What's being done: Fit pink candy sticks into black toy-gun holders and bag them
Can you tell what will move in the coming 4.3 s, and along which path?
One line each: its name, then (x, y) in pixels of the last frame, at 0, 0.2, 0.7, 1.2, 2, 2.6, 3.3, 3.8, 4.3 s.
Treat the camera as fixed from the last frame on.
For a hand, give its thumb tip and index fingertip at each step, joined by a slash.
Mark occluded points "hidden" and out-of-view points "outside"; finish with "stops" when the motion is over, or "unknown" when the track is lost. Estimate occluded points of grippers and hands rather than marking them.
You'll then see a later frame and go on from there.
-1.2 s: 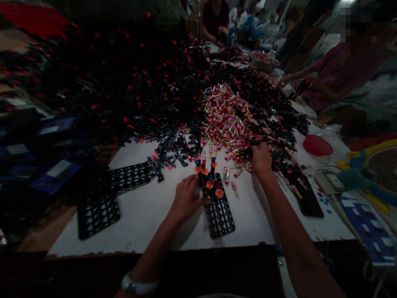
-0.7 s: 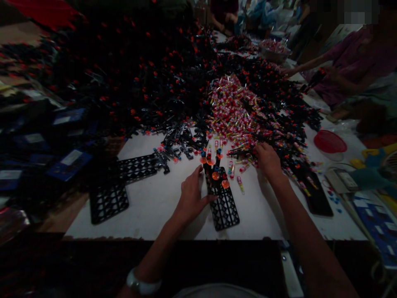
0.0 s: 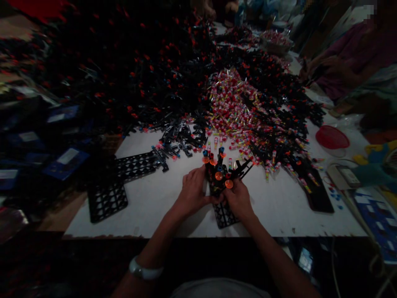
black toy gun: (238, 174) (224, 188) (228, 191) stops
black toy gun: hidden hidden (263, 155) (241, 185) (220, 192) stops
black toy gun: hidden hidden hidden (259, 159) (263, 160) (230, 159) (222, 160) stops
black toy gun: hidden hidden hidden hidden hidden hidden (268, 148) (243, 163) (230, 168)
left hand: (217, 196)/(211, 169) (213, 195)/(210, 173) (218, 197)/(212, 170) (217, 199)/(211, 172) (217, 195)/(210, 184) (215, 192)/(215, 185) (215, 192)/(214, 189) (215, 192)/(214, 187) (198, 180)/(198, 168)
right hand: (222, 185)/(221, 186) (217, 189)/(215, 188) (264, 166)/(268, 167) (219, 194)/(222, 194) (255, 172)/(259, 174) (224, 167)/(222, 165) (266, 154)/(268, 154) (227, 169)/(226, 168) (245, 167)/(243, 164)

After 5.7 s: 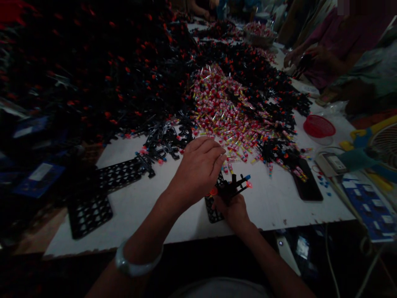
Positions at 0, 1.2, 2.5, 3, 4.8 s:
black toy gun: hidden (263, 147) (207, 209) stops
left hand: (226, 157)/(228, 155) (227, 161)/(225, 147) (235, 165)/(230, 145) (229, 162)/(228, 145) (227, 160)/(229, 150)
right hand: (213, 196)/(212, 198) (256, 163)/(257, 154) (207, 203)/(202, 194) (257, 162)/(257, 161) (280, 132)/(288, 121)

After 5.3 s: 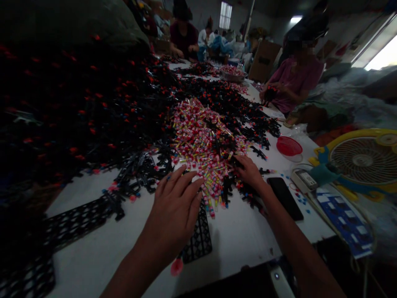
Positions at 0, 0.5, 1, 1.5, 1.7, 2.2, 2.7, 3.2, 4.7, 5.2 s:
bunch of black toy guns: (231, 161) (230, 179) hidden hidden hidden hidden hidden hidden hidden hidden
black toy gun: hidden (250, 192) (213, 237) (186, 263) stops
black toy gun: hidden hidden hidden hidden (238, 188) (220, 224) (195, 283) (192, 278) stops
black toy gun: hidden hidden hidden hidden hidden hidden (222, 207) (225, 199) hidden hidden
left hand: (201, 196)/(206, 183) (204, 195)/(207, 180) (204, 196)/(207, 181) (204, 196)/(207, 181) (204, 195)/(208, 181) (204, 195)/(207, 181) (204, 195)/(207, 181) (205, 196)/(206, 179) (212, 184)/(207, 179) (206, 181)/(207, 176)
right hand: (239, 167)/(234, 156) (248, 179)/(249, 178) (194, 245)/(196, 244) (220, 221)/(212, 216) (242, 184)/(237, 179) (209, 231)/(212, 222) (194, 260)/(194, 255) (231, 182)/(224, 178) (201, 205)/(199, 204) (231, 170)/(231, 172)

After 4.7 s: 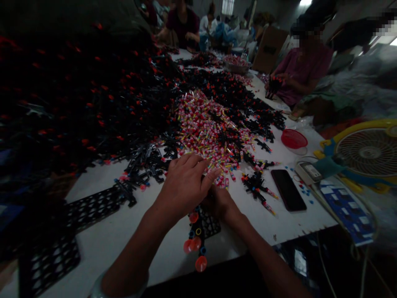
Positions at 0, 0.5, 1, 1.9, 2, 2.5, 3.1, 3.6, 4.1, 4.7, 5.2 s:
black toy gun: hidden (244, 147) (214, 164) hidden hidden hidden hidden hidden hidden hidden hidden
black toy gun: hidden hidden hidden (221, 162) (219, 166) (213, 173) hidden hidden hidden hidden hidden
black toy gun: hidden hidden hidden hidden hidden hidden (233, 138) (223, 172) hidden hidden hidden
black toy gun: hidden hidden hidden hidden hidden hidden hidden hidden hidden (232, 139) (223, 185)
left hand: (218, 171)/(213, 167) (213, 168)/(213, 164) (210, 168)/(211, 153) (210, 168)/(211, 152) (210, 169)/(211, 152) (210, 168)/(210, 151) (211, 169)/(213, 157) (211, 168)/(214, 155) (213, 169)/(213, 155) (214, 169)/(214, 160) (214, 169)/(214, 159)
right hand: (206, 193)/(205, 192) (236, 161)/(235, 163) (204, 172)/(203, 169) (208, 173)/(208, 171) (207, 174)/(208, 172) (205, 179)/(202, 174) (239, 145)/(237, 143) (208, 182)/(209, 182) (207, 187)/(202, 182) (242, 141)/(239, 140) (207, 197)/(207, 196)

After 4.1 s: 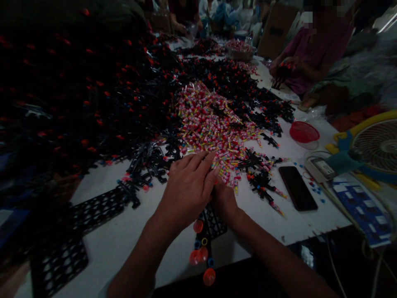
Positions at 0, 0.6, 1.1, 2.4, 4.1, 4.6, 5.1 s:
black toy gun: hidden (237, 136) (228, 187) (217, 201) hidden hidden hidden
black toy gun: hidden hidden hidden (263, 170) hidden (221, 227) (221, 227)
black toy gun: hidden hidden hidden hidden (267, 185) (269, 179) (243, 214)
left hand: (218, 172)/(217, 156) (218, 173)/(218, 162) (219, 172)/(219, 160) (220, 173)/(220, 161) (226, 177)/(226, 161) stops
right hand: (211, 188)/(206, 182) (247, 137)/(244, 136) (212, 199)/(212, 197) (215, 211)/(213, 211) unknown

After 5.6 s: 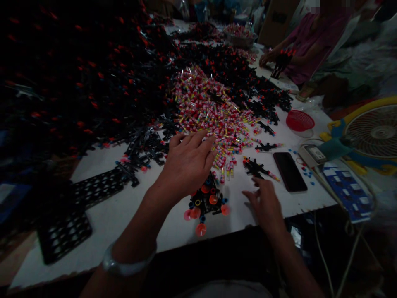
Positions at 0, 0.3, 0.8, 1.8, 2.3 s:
black toy gun: (252, 169) (244, 175) (217, 216) (202, 226) (202, 226)
black toy gun: (261, 170) (261, 170) (261, 170) (224, 161) hidden
left hand: (216, 152)/(219, 140) (217, 151)/(220, 140) (216, 152)/(220, 140) (215, 157)/(220, 146) (218, 160)/(220, 151)
right hand: (248, 193)/(250, 185) (235, 190)/(238, 186) (211, 213)/(203, 210) (209, 171)/(211, 167) (240, 158)/(234, 154)

